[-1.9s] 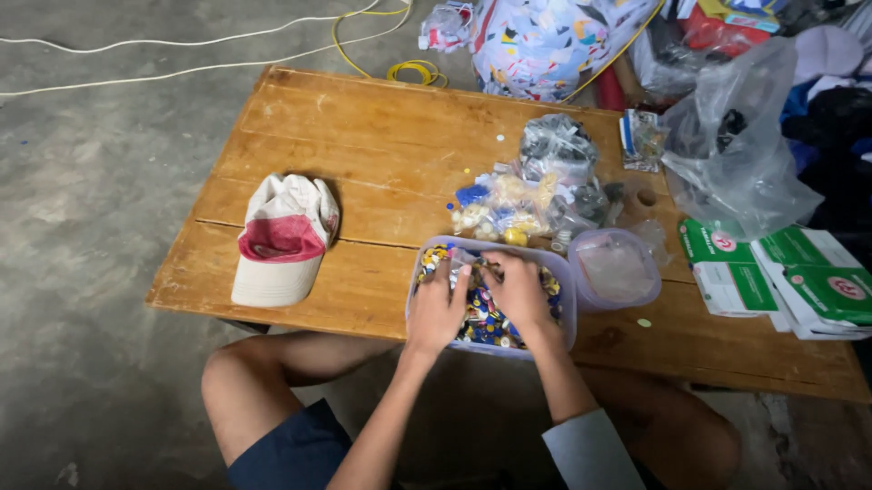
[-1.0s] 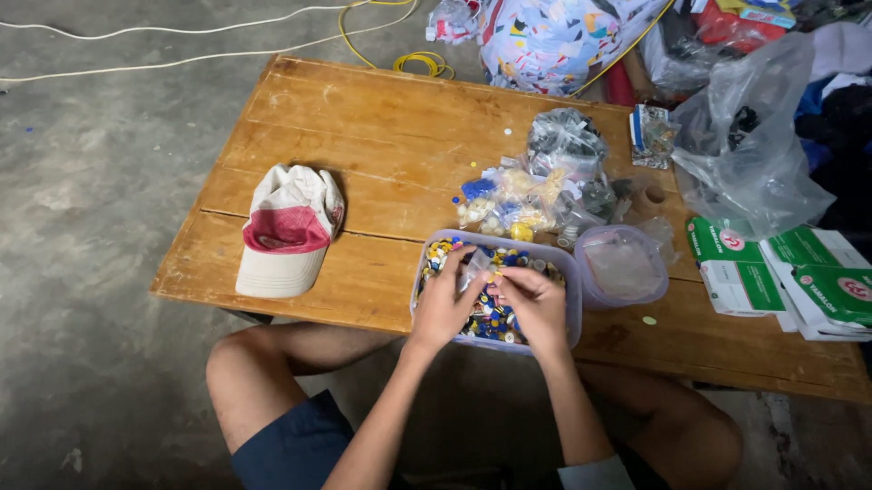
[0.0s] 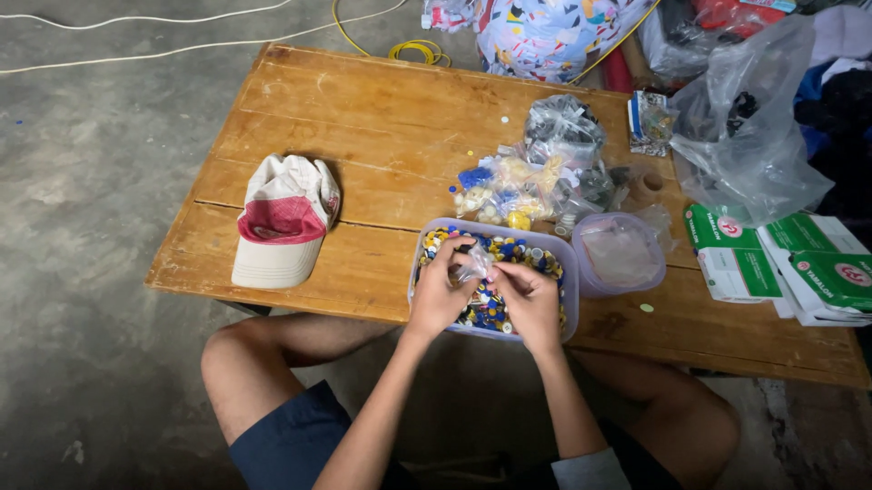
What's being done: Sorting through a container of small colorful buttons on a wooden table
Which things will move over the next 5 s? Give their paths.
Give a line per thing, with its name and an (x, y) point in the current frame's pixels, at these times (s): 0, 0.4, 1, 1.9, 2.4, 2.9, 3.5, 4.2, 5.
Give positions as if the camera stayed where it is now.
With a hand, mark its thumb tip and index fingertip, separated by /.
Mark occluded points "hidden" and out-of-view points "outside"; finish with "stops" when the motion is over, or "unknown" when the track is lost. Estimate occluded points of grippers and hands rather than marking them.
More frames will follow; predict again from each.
small clear plastic bag: (474, 264) (477, 271) (463, 252) (456, 250) (440, 243) (463, 254) (465, 256) (465, 266) (465, 266)
left hand: (480, 278)/(477, 243) (499, 286)/(483, 252) (476, 253)/(470, 247) (469, 250)/(459, 238) (449, 250)/(441, 223) (482, 261)/(464, 239) (478, 256)/(465, 243) (575, 416)/(668, 376) unknown
right hand: (492, 272)/(490, 263) (518, 264)/(514, 255) (516, 264)/(512, 253) (512, 278)/(507, 266) (496, 293)/(511, 266) (495, 261)/(512, 243) (464, 304)/(481, 271) (479, 258)/(493, 243) (475, 250)/(500, 259)

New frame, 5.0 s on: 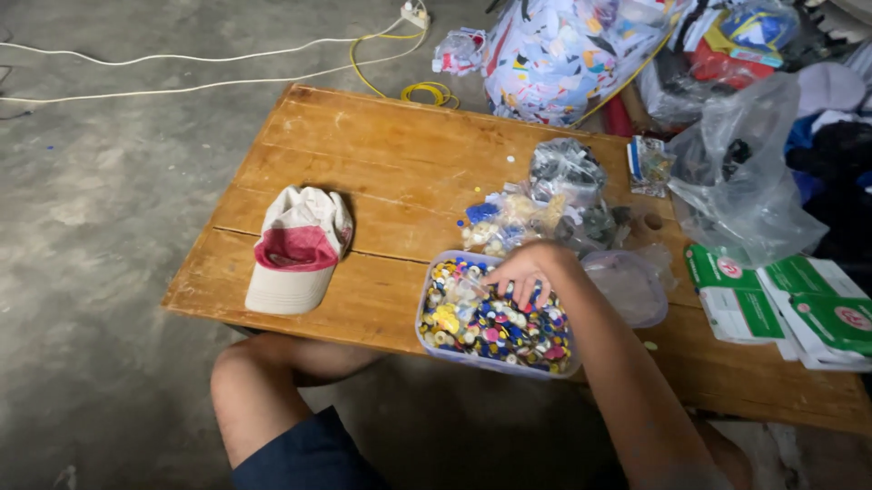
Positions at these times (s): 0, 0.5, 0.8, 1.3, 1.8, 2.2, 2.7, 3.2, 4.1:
small clear plastic bag: (463, 294) (463, 294) (483, 302) (461, 267) (468, 281) (467, 285) (467, 285) (469, 286) (485, 308)
right hand: (478, 282)/(501, 291) (501, 306)/(507, 296) (500, 316)/(503, 307) (474, 336)/(492, 289) (499, 309)/(495, 287) (504, 301)/(499, 288) (489, 286)/(489, 284) (498, 280)/(495, 274) (513, 294)/(512, 285)

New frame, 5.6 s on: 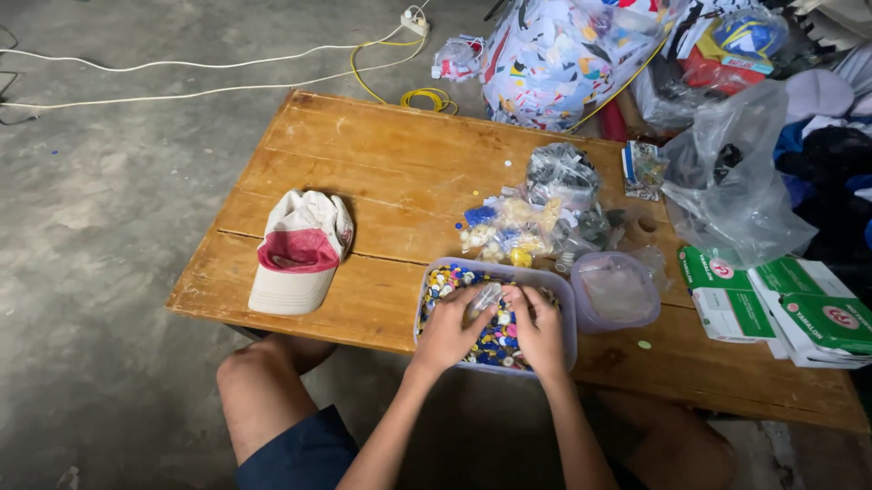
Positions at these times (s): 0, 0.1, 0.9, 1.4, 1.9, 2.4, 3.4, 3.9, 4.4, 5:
small clear plastic bag: (485, 299) (486, 297) (477, 289) (471, 284) (468, 282) (480, 279) (480, 283) (468, 271) (473, 273) (481, 282)
left hand: (498, 307)/(490, 288) (496, 305)/(489, 288) (489, 294)/(480, 294) (483, 287)/(476, 288) (474, 287)/(467, 280) (489, 287)/(471, 282) (493, 290)/(476, 279) (479, 275)/(468, 279) (484, 276)/(472, 284) (487, 284)/(476, 281)
right hand: (516, 289)/(502, 288) (520, 286)/(505, 285) (504, 314)/(504, 301) (519, 295)/(514, 292) (497, 324)/(505, 307) (494, 316)/(507, 288) (513, 301)/(514, 290) (523, 304)/(508, 281) (502, 307)/(500, 291) (506, 296)/(501, 292)

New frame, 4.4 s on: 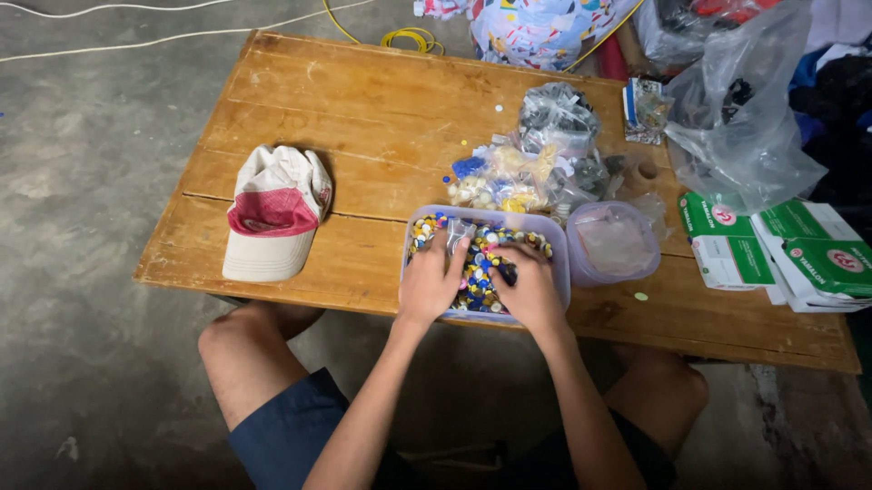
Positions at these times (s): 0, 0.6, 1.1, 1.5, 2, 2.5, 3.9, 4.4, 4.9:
small clear plastic bag: (459, 235) (468, 244) (471, 260) (463, 261) (467, 261) (471, 268) (456, 243) (459, 245) (465, 257)
left hand: (471, 238)/(459, 247) (475, 247)/(463, 243) (483, 269)/(481, 253) (479, 269)/(481, 254) (483, 268)/(480, 252) (498, 282)/(487, 262) (464, 251)/(459, 228) (477, 253)/(460, 229) (476, 272)/(473, 239)
right hand: (492, 270)/(490, 252) (496, 258)/(491, 253) (496, 262)/(487, 256) (493, 266)/(480, 257) (493, 263)/(484, 255) (495, 264)/(487, 255) (480, 277)/(476, 265) (478, 265)/(478, 258) (493, 258)/(494, 249)

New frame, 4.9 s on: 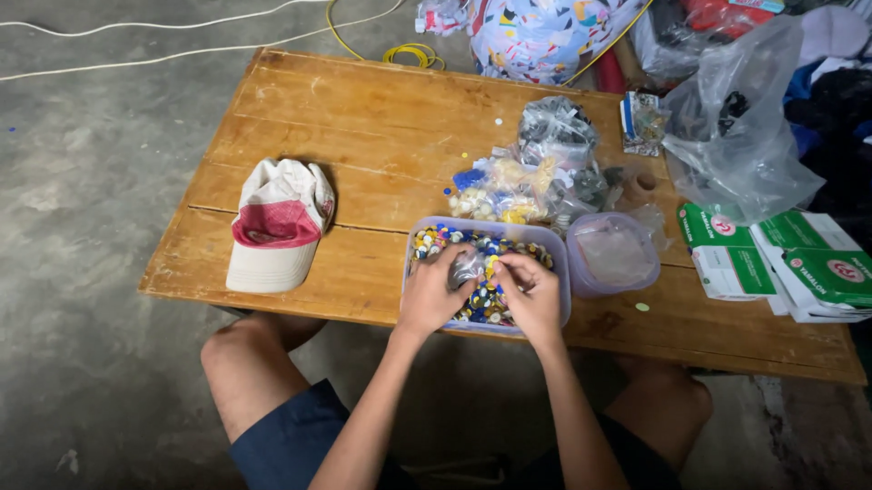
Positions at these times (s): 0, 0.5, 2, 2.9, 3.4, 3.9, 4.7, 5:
left hand: (477, 282)/(474, 249) (485, 287)/(471, 260) (474, 261)/(455, 253) (487, 268)/(463, 248) (483, 284)/(468, 256) (479, 286)/(467, 261) (477, 261)/(459, 241) (479, 265)/(455, 254)
right hand: (494, 267)/(495, 259) (494, 266)/(486, 262) (497, 266)/(490, 255) (485, 269)/(490, 270) (496, 263)/(494, 268) (498, 266)/(491, 258) (494, 271)/(486, 260) (475, 296)/(478, 278)

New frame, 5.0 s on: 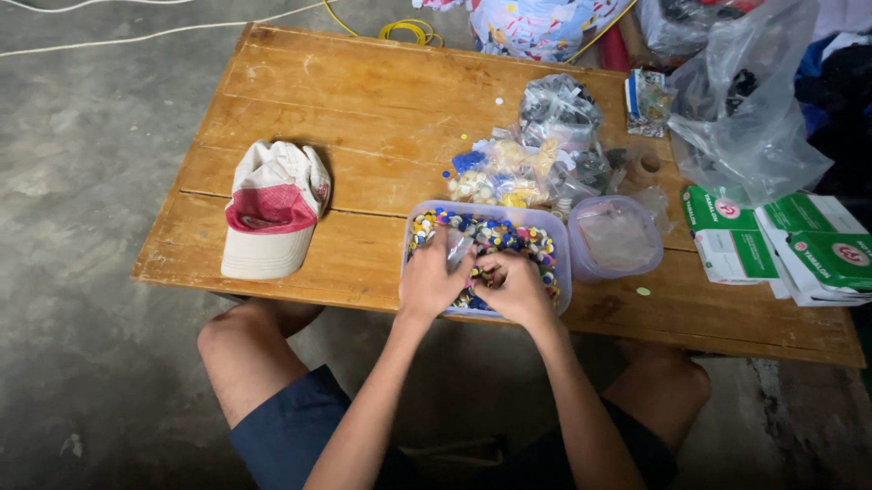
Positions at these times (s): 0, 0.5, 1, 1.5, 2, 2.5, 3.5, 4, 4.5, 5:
small clear plastic bag: (458, 248) (464, 255) (461, 255) (462, 257) (460, 259) (465, 260) (466, 268) (475, 257) (467, 241) (460, 241)
left hand: (477, 253)/(453, 241) (481, 268)/(466, 248) (470, 264)/(470, 242) (467, 266)/(469, 254) (466, 263)/(469, 254) (473, 271)/(473, 260) (484, 278)/(476, 262) (483, 279)/(476, 246) (481, 255)/(463, 237) (479, 246)/(462, 231)
right hand: (473, 284)/(476, 265) (479, 269)/(476, 262) (482, 267)/(472, 258) (480, 281)/(479, 273) (478, 277)/(477, 268) (482, 267)/(481, 258) (485, 263)/(480, 260) (492, 256)/(491, 261) (488, 258)/(493, 249) (486, 268)/(486, 260)

